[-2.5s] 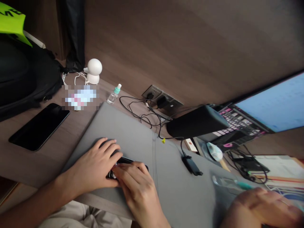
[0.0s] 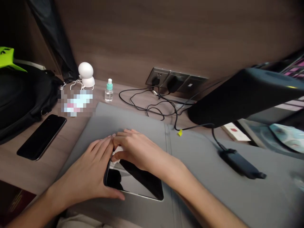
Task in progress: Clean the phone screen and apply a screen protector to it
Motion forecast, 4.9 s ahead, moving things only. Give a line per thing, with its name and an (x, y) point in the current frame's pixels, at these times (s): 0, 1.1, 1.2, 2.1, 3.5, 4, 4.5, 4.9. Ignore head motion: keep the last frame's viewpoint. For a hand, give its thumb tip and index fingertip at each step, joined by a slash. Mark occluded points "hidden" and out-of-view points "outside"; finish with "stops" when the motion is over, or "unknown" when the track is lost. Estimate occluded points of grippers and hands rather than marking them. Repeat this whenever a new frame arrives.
black smartphone with silver edge: (134, 180) (126, 177) (124, 177) (132, 172) (129, 173) (125, 178) (130, 173) (128, 174)
crumpled white wipe: (117, 154) (116, 166) (116, 170) (136, 173) (135, 181) (118, 178) (140, 176) (137, 184)
left hand: (127, 202)/(121, 147) (122, 190)/(121, 137) (123, 190)/(123, 140) (121, 184)/(125, 144) (119, 184)/(124, 144) (119, 182)/(125, 144) (122, 184)/(125, 145) (123, 185)/(124, 144)
right hand: (113, 156)/(113, 154) (121, 167)/(115, 167) (121, 172)/(121, 176) (143, 172)/(141, 175) (147, 178)/(141, 180) (123, 174)/(118, 175) (148, 172)/(141, 177) (152, 183)/(135, 187)

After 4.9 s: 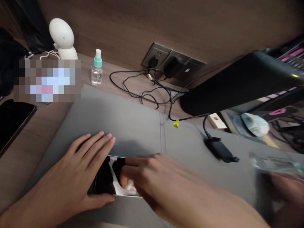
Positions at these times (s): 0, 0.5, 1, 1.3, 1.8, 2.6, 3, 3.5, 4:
black smartphone with silver edge: (121, 177) (124, 175) (126, 175) (125, 175) (121, 175) (117, 174) (119, 177) (124, 175) (125, 175)
crumpled white wipe: (131, 186) (142, 179) (134, 172) (137, 180) (129, 189) (121, 185) (124, 178) (135, 170) (141, 166)
left hand: (114, 188)/(115, 141) (115, 188)/(116, 141) (111, 184)/(117, 139) (111, 185)/(118, 140) (111, 186)/(118, 140) (114, 188)/(117, 140) (114, 189)/(115, 142) (108, 183)/(116, 149) (109, 183)/(110, 155)
right hand: (147, 183)/(128, 190) (148, 173)/(138, 183) (140, 168)/(130, 175) (144, 173)/(134, 182) (137, 185)/(132, 193) (131, 182)/(126, 190) (130, 170)/(118, 181) (142, 164)/(129, 173) (139, 156)/(133, 164)

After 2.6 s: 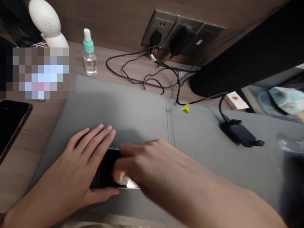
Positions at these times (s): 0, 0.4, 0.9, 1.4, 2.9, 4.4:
black smartphone with silver edge: (119, 168) (121, 171) (127, 168) (128, 168) (114, 148) (114, 151)
crumpled white wipe: (124, 179) (126, 172) (137, 163) (144, 158) (147, 104) (163, 140)
left hand: (117, 181)/(116, 133) (117, 182)/(114, 135) (111, 176)/(116, 142) (112, 177)/(111, 148) (98, 159)/(105, 135) (118, 128)/(123, 111)
right hand: (134, 175)/(129, 183) (133, 163)/(120, 175) (145, 156)/(131, 167) (142, 148)/(135, 156) (152, 79)/(148, 101) (172, 143)/(155, 136)

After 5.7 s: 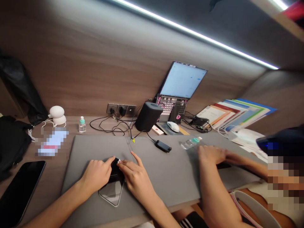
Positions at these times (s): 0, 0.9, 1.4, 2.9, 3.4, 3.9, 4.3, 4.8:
crumpled white wipe: (120, 163) (125, 164) (126, 166) (118, 186) (118, 193) (121, 184) (125, 175) (126, 172)
right hand: (127, 170)/(117, 168) (131, 169)/(122, 166) (133, 169)/(123, 167) (129, 194)/(116, 193) (128, 199)/(116, 201) (131, 192)/(118, 191) (134, 180)/(122, 179) (135, 177)/(123, 174)

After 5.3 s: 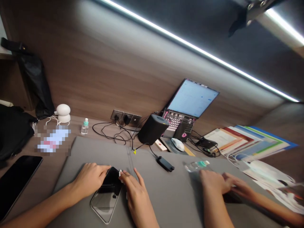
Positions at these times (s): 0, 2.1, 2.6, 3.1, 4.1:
black smartphone with silver edge: (107, 195) (114, 198) (113, 196) (100, 196) (112, 183)
crumpled white wipe: (122, 175) (149, 183) stops
left hand: (104, 170)/(111, 168) (109, 180)/(117, 177) (108, 178)/(117, 175) (111, 174)/(116, 169) (112, 193)/(116, 166)

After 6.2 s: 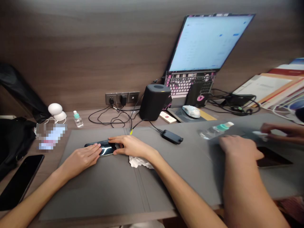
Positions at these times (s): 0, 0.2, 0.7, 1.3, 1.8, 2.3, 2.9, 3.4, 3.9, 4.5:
left hand: (96, 156)/(103, 152) (95, 156)/(102, 152) (96, 156)/(103, 151) (96, 156)/(102, 150) (93, 148)/(97, 145) (93, 148)/(97, 145) (97, 156)/(100, 144) (97, 157)/(103, 148) stops
right hand: (114, 154)/(107, 143) (114, 153)/(107, 142) (112, 153)/(107, 144) (112, 152)/(106, 145) (111, 145)/(106, 144) (110, 145)/(107, 145) (113, 154)/(107, 143) (112, 155)/(107, 143) (112, 156)/(107, 142) (115, 141)/(111, 139)

